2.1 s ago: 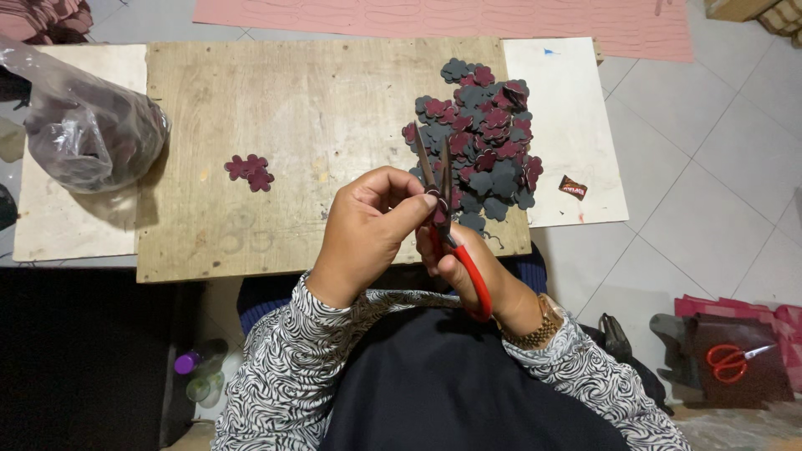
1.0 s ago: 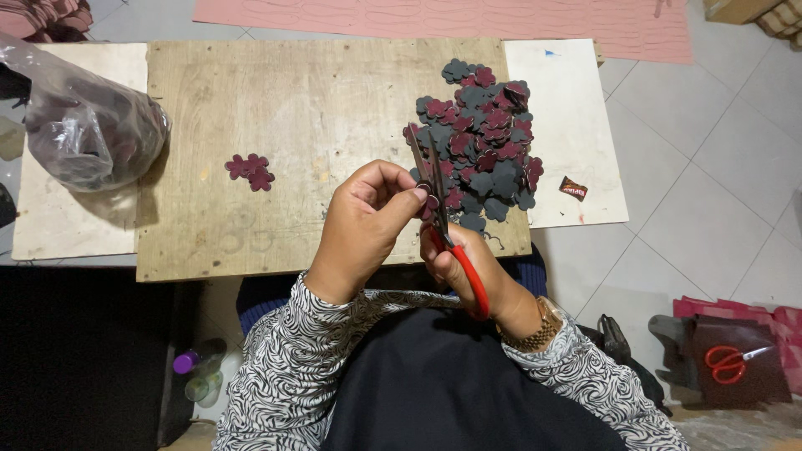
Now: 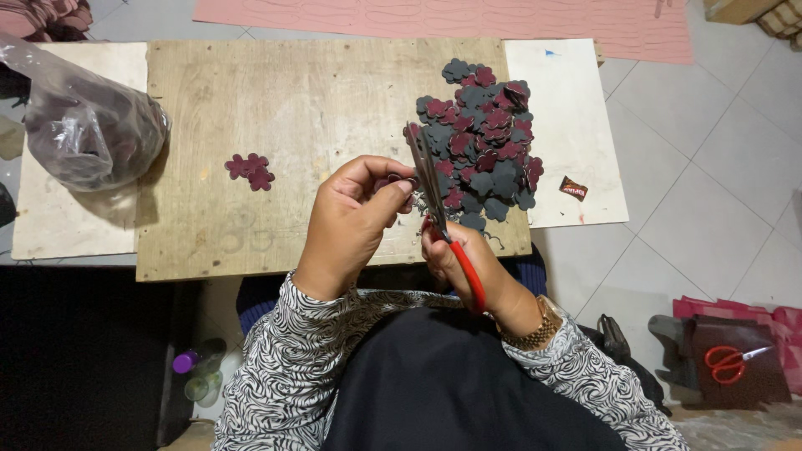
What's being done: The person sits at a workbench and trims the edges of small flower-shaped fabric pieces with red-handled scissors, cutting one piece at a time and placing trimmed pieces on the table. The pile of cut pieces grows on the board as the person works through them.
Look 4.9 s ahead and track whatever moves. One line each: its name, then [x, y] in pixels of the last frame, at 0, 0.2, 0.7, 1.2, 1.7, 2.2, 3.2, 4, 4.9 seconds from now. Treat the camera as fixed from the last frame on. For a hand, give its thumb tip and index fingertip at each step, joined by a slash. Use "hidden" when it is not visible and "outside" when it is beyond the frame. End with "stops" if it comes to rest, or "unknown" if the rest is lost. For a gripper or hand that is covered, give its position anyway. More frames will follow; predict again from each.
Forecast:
maroon fabric flower piece: [401, 188] [401, 189] [416, 187] [410, 186] [403, 179] [398, 174] [396, 172] [409, 172] [415, 156]
left hand: [405, 186]/[411, 176] [410, 191]/[412, 173] [423, 187]/[413, 171] [419, 185]/[414, 179] [410, 185]/[401, 171] [403, 182]/[386, 166] [386, 173]/[385, 168] [394, 177]/[403, 159] [406, 179]/[405, 139]
right hand: [437, 246]/[433, 260] [443, 263]/[421, 257] [445, 254]/[424, 250] [443, 253]/[433, 259] [440, 256]/[433, 264] [434, 255]/[433, 267] [462, 248]/[433, 252] [454, 238]/[425, 245] [447, 236]/[429, 244]

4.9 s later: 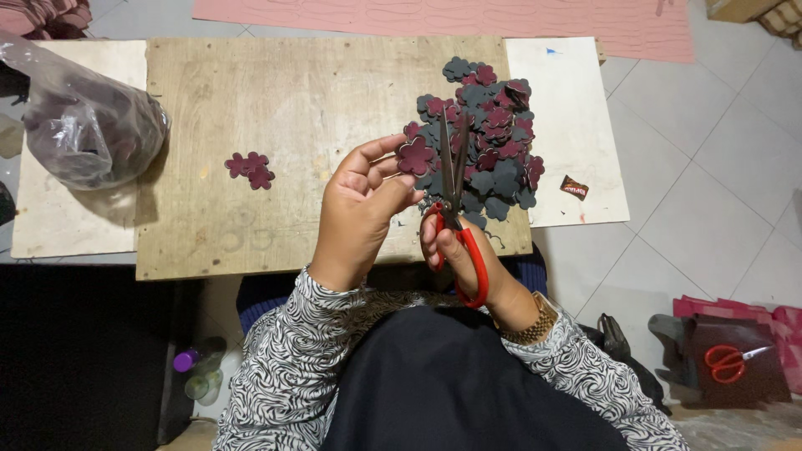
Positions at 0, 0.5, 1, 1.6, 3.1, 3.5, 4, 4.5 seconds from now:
large red-handled scissors: [451, 210] [448, 213] [446, 216] [439, 222] [441, 218] [439, 218] [436, 219] [431, 222]
maroon fabric flower piece: [415, 155] [414, 156] [404, 175] [412, 182] [422, 181] [414, 181] [406, 177] [399, 172]
left hand: [406, 178]/[405, 138] [410, 175]/[393, 129] [391, 174]/[394, 162] [409, 184]/[402, 152] [423, 182]/[400, 162] [418, 182]/[395, 160] [410, 181]/[388, 153] [401, 179]/[377, 145]
right hand: [446, 235]/[429, 242] [437, 238]/[427, 244] [432, 241]/[425, 249] [430, 265]/[416, 247] [436, 243]/[417, 245] [435, 245]/[422, 253] [431, 249]/[427, 260] [427, 250]/[426, 262]

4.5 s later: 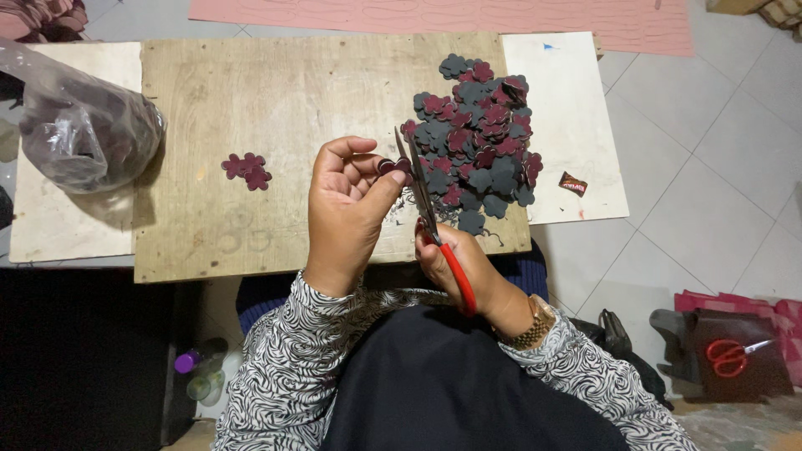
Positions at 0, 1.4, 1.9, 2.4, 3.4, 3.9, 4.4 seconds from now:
large red-handled scissors: [429, 220] [422, 226] [425, 229] [448, 219] [524, 192] [522, 186] [510, 187]
maroon fabric flower piece: [395, 170] [389, 170] [390, 174] [412, 172] [447, 197] [390, 166] [237, 175]
left hand: [397, 177]/[372, 143] [383, 176]/[353, 135] [385, 179]/[355, 138] [402, 184]/[380, 142] [430, 206]/[433, 183] [371, 173]/[380, 175] [246, 188]/[214, 181]
right hand: [425, 248]/[424, 261] [423, 259]/[424, 267] [430, 272]/[426, 268] [433, 255]/[413, 223] [460, 206]/[465, 198] [475, 201]/[469, 197] [470, 196]/[464, 200]

